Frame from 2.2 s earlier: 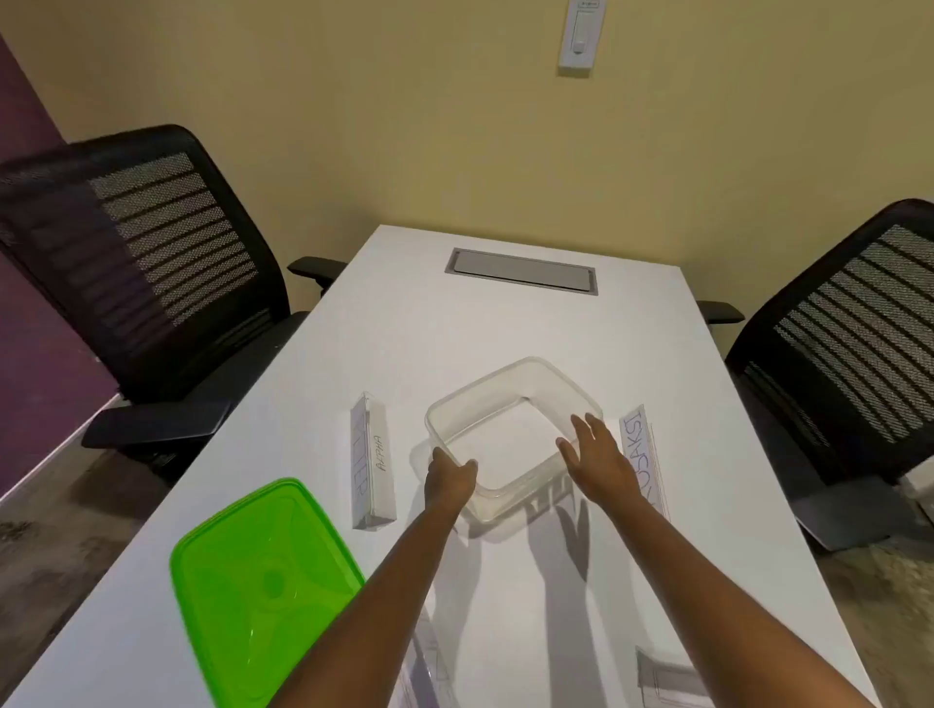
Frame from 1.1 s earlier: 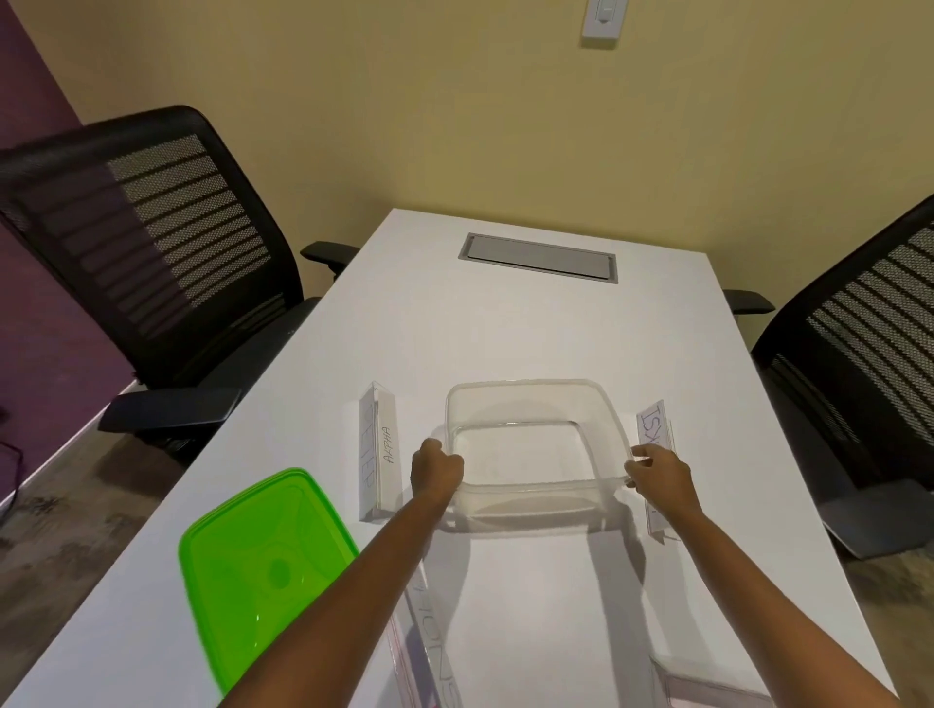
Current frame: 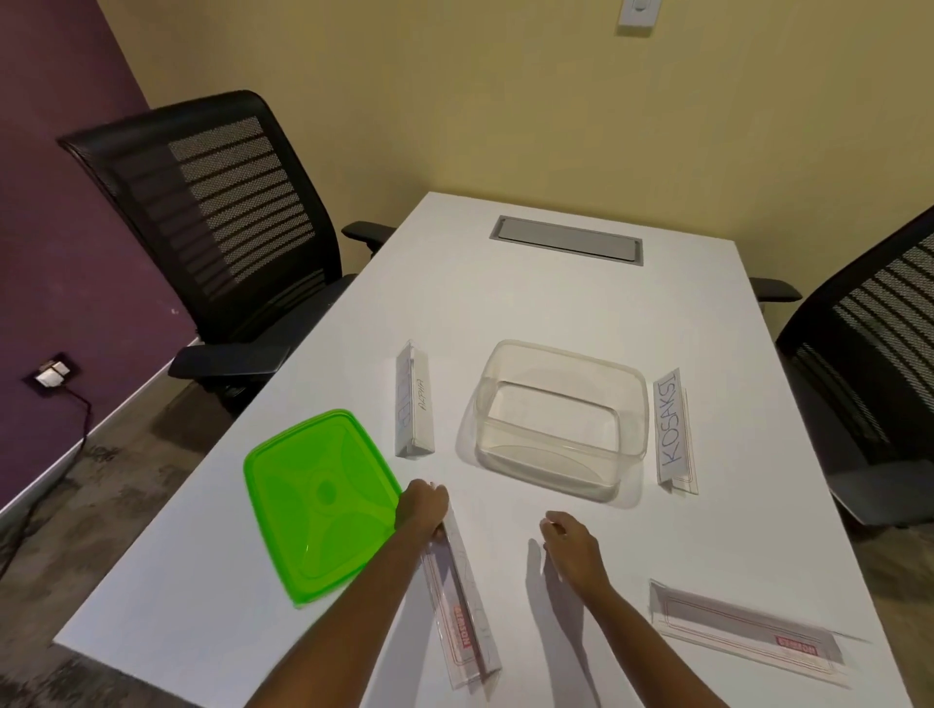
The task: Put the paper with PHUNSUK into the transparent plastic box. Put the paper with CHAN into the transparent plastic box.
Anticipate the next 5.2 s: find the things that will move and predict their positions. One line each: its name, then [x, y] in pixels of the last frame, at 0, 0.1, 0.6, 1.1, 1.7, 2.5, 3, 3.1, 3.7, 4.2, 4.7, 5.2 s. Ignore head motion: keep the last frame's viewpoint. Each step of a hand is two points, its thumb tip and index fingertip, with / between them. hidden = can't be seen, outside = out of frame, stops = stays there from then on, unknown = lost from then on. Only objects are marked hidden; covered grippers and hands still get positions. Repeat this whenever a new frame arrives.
PHUNSUK name card: [457, 593] [465, 590] [496, 491] [489, 469] [535, 398] [575, 381] [567, 396] [566, 401] [563, 406] [569, 402] [565, 410] [565, 410]
left hand: [438, 492]/[430, 501] [436, 488]/[431, 496] [422, 460]/[426, 448] [412, 462]/[417, 444] [443, 374]/[448, 362] [516, 361]/[522, 369] [534, 379]/[513, 367] [531, 383]/[513, 372] [533, 391]/[513, 381] [551, 390]/[543, 374] [618, 509]/[638, 490] [658, 568]/[651, 598]
right hand: [551, 529]/[552, 537] [547, 529]/[543, 534] [574, 506]/[564, 533] [572, 459]/[544, 477] [607, 415]/[604, 391] [629, 385]/[646, 382] [595, 395]/[610, 398] [592, 402]/[608, 402] [593, 410]/[589, 412] [621, 411]/[610, 403] [714, 498]/[698, 489] [834, 622]/[841, 610]

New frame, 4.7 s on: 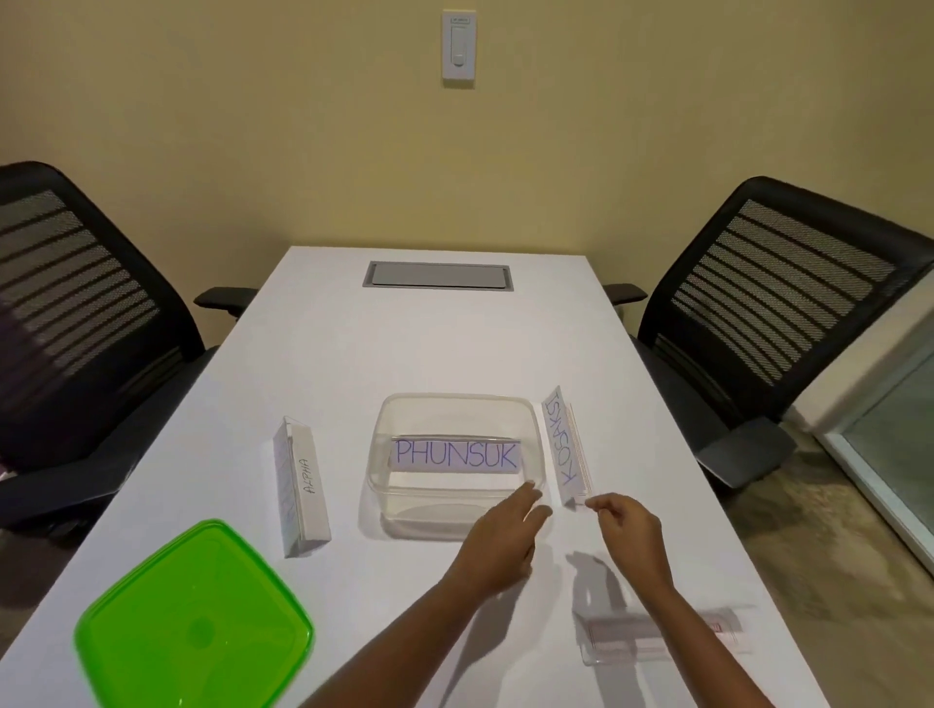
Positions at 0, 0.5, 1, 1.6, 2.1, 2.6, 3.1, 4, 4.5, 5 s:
CHAN name card: [657, 635] [664, 644] [681, 610] [676, 526] [621, 485] [511, 442] [461, 446] [456, 471] [458, 476] [459, 484]
left hand: [526, 549]/[540, 523] [575, 596]/[574, 632] [579, 606]/[589, 604] [561, 516]/[560, 496] [506, 464]/[514, 453] [421, 429]/[416, 414] [397, 423]/[391, 439] [406, 456]/[405, 458] [406, 463]/[402, 460] [414, 468]/[406, 462]
right hand: [607, 511]/[593, 506] [725, 596]/[728, 580] [744, 592]/[742, 603] [729, 530]/[728, 518] [702, 476]/[688, 480] [600, 432]/[595, 419] [534, 439]/[542, 440] [497, 473]/[510, 456] [497, 474]/[507, 460] [502, 474]/[502, 467]

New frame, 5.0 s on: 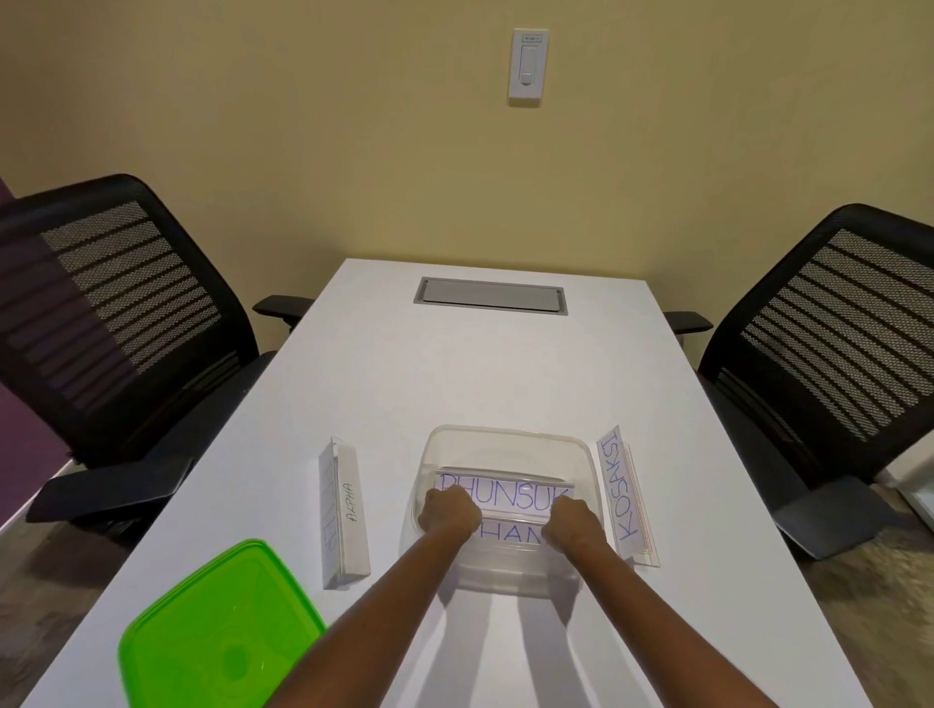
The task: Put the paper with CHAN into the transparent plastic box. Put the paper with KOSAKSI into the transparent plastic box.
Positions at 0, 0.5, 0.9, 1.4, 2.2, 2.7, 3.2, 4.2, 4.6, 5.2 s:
KOSAKSI name card: [623, 493] [623, 493] [622, 494] [647, 463] [593, 441] [534, 472] [509, 491] [505, 526] stops
left hand: [461, 507]/[453, 498] [575, 494]/[573, 467] [594, 508]/[587, 481] [606, 489]/[595, 468] [555, 476]/[564, 473] [479, 508]/[477, 476] [443, 499]/[450, 462] [451, 528]/[459, 498] [452, 529]/[461, 506] [478, 491]/[480, 481]
right hand: [556, 524]/[555, 515] [649, 493]/[640, 488] [638, 536]/[641, 550] [652, 497]/[644, 496] [627, 444]/[626, 428] [602, 462]/[612, 426] [566, 495]/[575, 452] [550, 537]/[546, 512] [552, 537]/[548, 520] [557, 518]/[546, 504]

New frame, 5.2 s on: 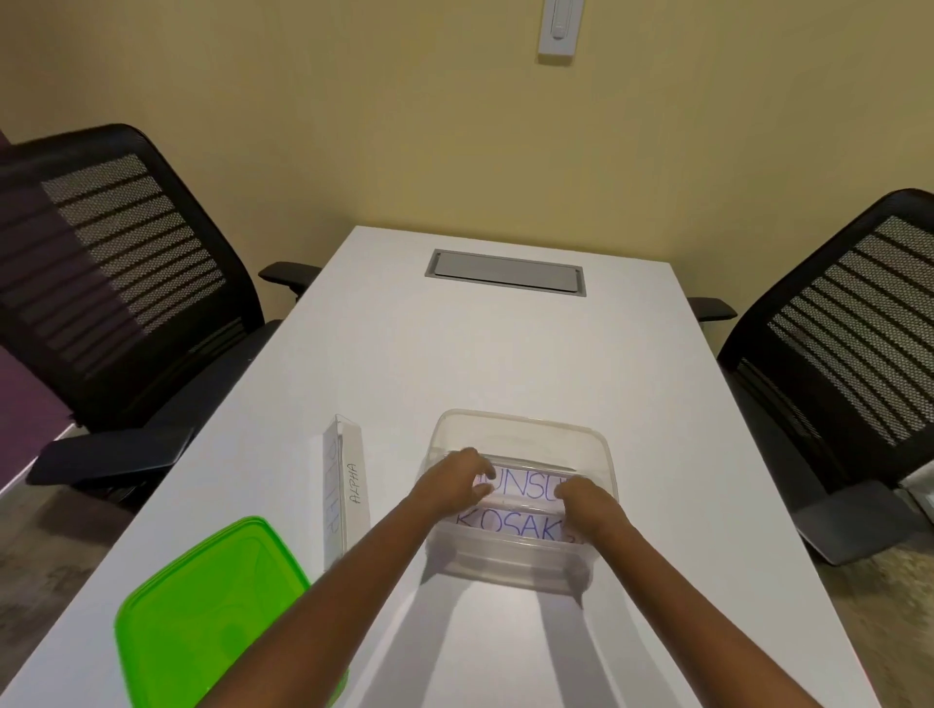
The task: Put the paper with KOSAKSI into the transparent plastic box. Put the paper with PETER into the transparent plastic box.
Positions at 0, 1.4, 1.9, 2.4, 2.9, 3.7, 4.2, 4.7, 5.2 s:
PETER name card: [344, 489] [346, 488] [343, 495] [326, 499] [409, 473] [550, 448] [541, 466] [525, 478] [521, 481]
left hand: [489, 481]/[490, 470] [344, 521]/[341, 523] [352, 515]/[342, 532] [333, 483]/[333, 502] [341, 446]/[330, 473] [489, 489]/[492, 433] [482, 472]/[491, 423] [463, 470]/[470, 446] [461, 458]/[472, 447]
right hand: [569, 513]/[558, 496] [335, 545]/[376, 524] [345, 566]/[356, 566] [338, 544]/[379, 514] [472, 451]/[477, 486] [618, 419]/[601, 448] [596, 480]/[594, 444] [578, 487]/[570, 450] [570, 488]/[562, 451]

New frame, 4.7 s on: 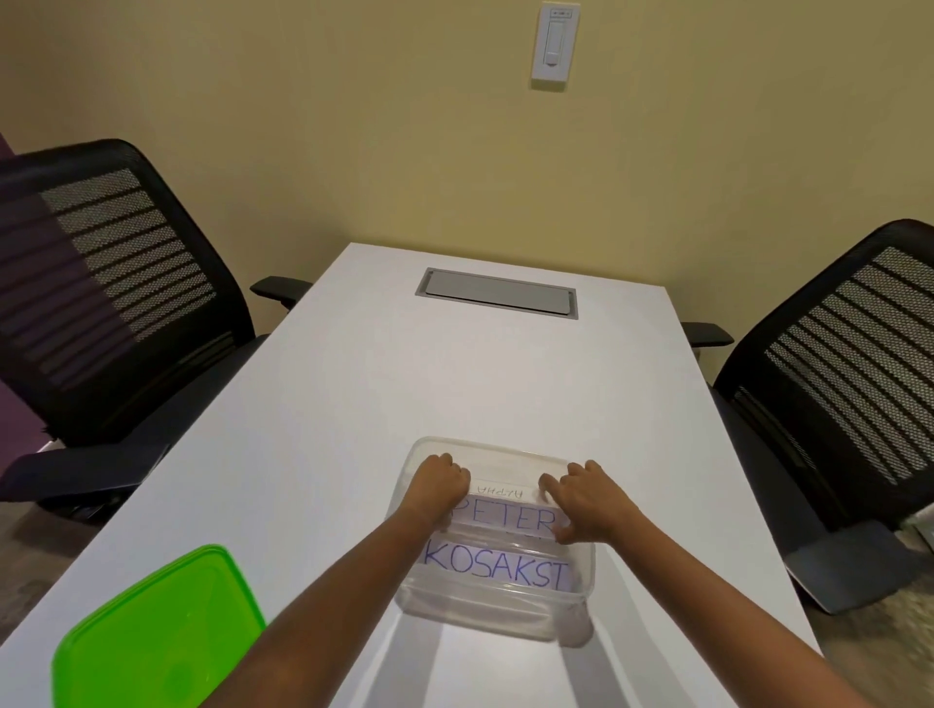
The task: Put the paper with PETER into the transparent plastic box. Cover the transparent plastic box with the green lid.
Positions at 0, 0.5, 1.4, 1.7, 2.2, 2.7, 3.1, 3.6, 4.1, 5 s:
green plastic lid: [172, 674] [172, 674] [172, 674] [172, 674] [183, 700] [182, 690] [207, 586] [338, 436] [477, 433] [497, 498]
left hand: [436, 500]/[446, 474] [436, 487]/[449, 475] [380, 543]/[405, 498] [307, 563]/[320, 509] [147, 689]/[104, 648] [136, 691]/[101, 679] [200, 565]/[208, 568] [296, 484]/[315, 428] [362, 414]/[366, 387] [394, 472]/[399, 472]
right hand: [554, 523]/[548, 482] [549, 522]/[542, 482] [521, 492]/[507, 484] [421, 520]/[408, 515] [295, 680]/[309, 646] [274, 699]/[280, 707] [264, 552]/[261, 574] [374, 409]/[356, 429] [560, 469]/[566, 468] [591, 536]/[590, 553]

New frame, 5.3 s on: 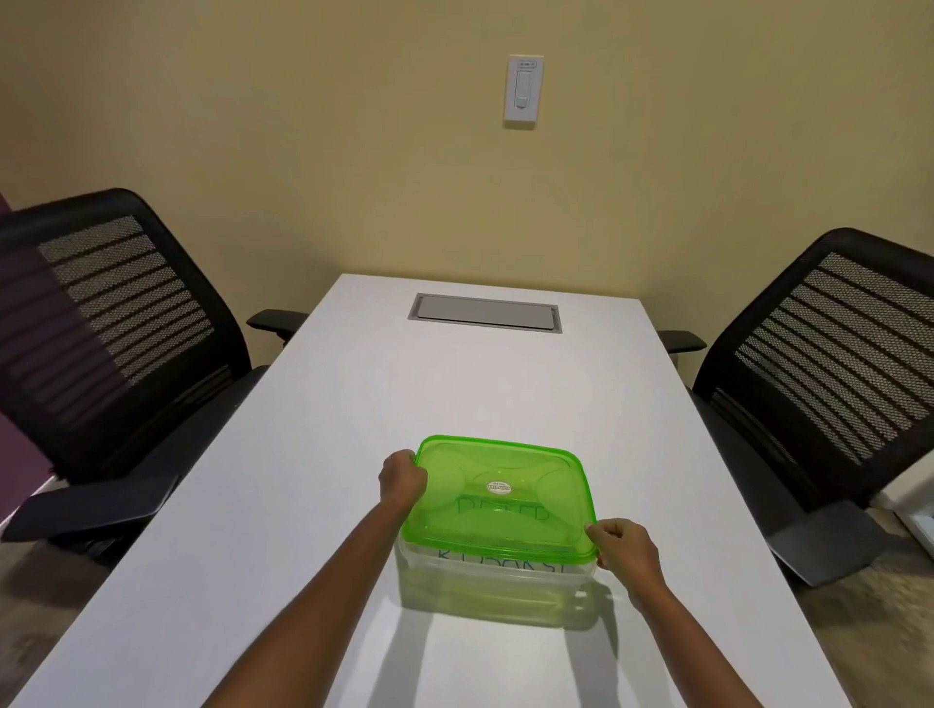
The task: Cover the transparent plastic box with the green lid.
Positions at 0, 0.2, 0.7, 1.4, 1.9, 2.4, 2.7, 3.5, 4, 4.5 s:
left hand: [408, 477]/[420, 477] [408, 486]/[415, 474] [417, 523]/[410, 538] [417, 532]/[411, 543] [409, 547]/[405, 535] [411, 547]/[414, 536] [409, 538]/[408, 536] [423, 457]/[426, 457] [424, 454]/[425, 455] [435, 449]/[431, 456]
right hand: [588, 527]/[590, 544] [589, 534]/[589, 542] [586, 551]/[589, 552] [586, 551]/[588, 552] [587, 565]/[586, 571] [577, 552]/[581, 569] [581, 549]/[585, 560] [558, 451]/[574, 470] [561, 455]/[567, 464] [561, 458]/[570, 471]

